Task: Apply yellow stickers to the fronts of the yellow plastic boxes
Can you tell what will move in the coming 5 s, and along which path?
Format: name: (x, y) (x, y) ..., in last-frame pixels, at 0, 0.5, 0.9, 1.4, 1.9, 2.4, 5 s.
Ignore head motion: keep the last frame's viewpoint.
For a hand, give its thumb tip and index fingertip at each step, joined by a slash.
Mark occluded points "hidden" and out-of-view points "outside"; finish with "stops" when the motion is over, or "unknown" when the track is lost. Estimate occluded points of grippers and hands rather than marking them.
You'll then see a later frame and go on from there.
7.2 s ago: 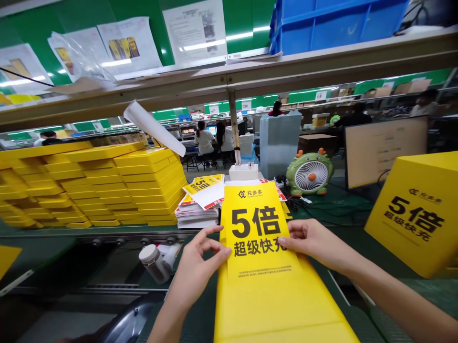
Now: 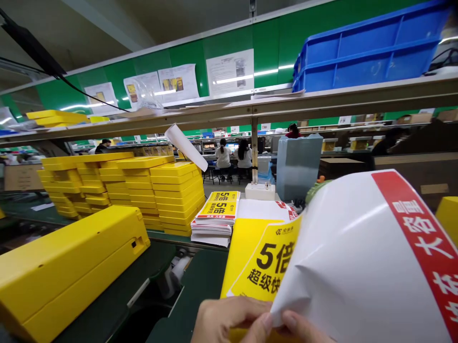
yellow plastic box: (247, 257) (247, 257) (247, 257) (247, 257) (247, 257) (247, 257) (260, 285)
yellow printed sticker: hidden (191, 235) (115, 257) (285, 243) (272, 260) (269, 256) (268, 261)
white and red backing sheet: hidden (283, 208) (263, 211) (264, 208) stops

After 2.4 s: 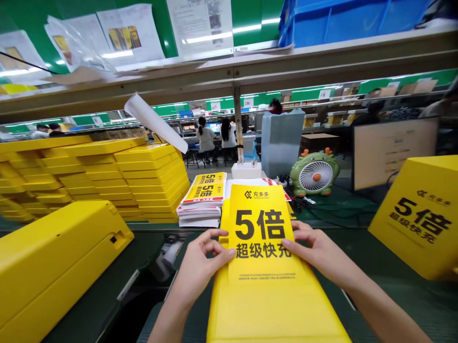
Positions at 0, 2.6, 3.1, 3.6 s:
yellow plastic box: (272, 300) (256, 258) (258, 255) (246, 255)
yellow printed sticker: (260, 233) (259, 238) (262, 249) (297, 296)
left hand: (235, 247)/(227, 236) (218, 225)/(220, 219) unknown
right hand: (283, 241)/(275, 242) (317, 272)/(305, 240) (302, 247)/(287, 216) (313, 214)/(302, 194)

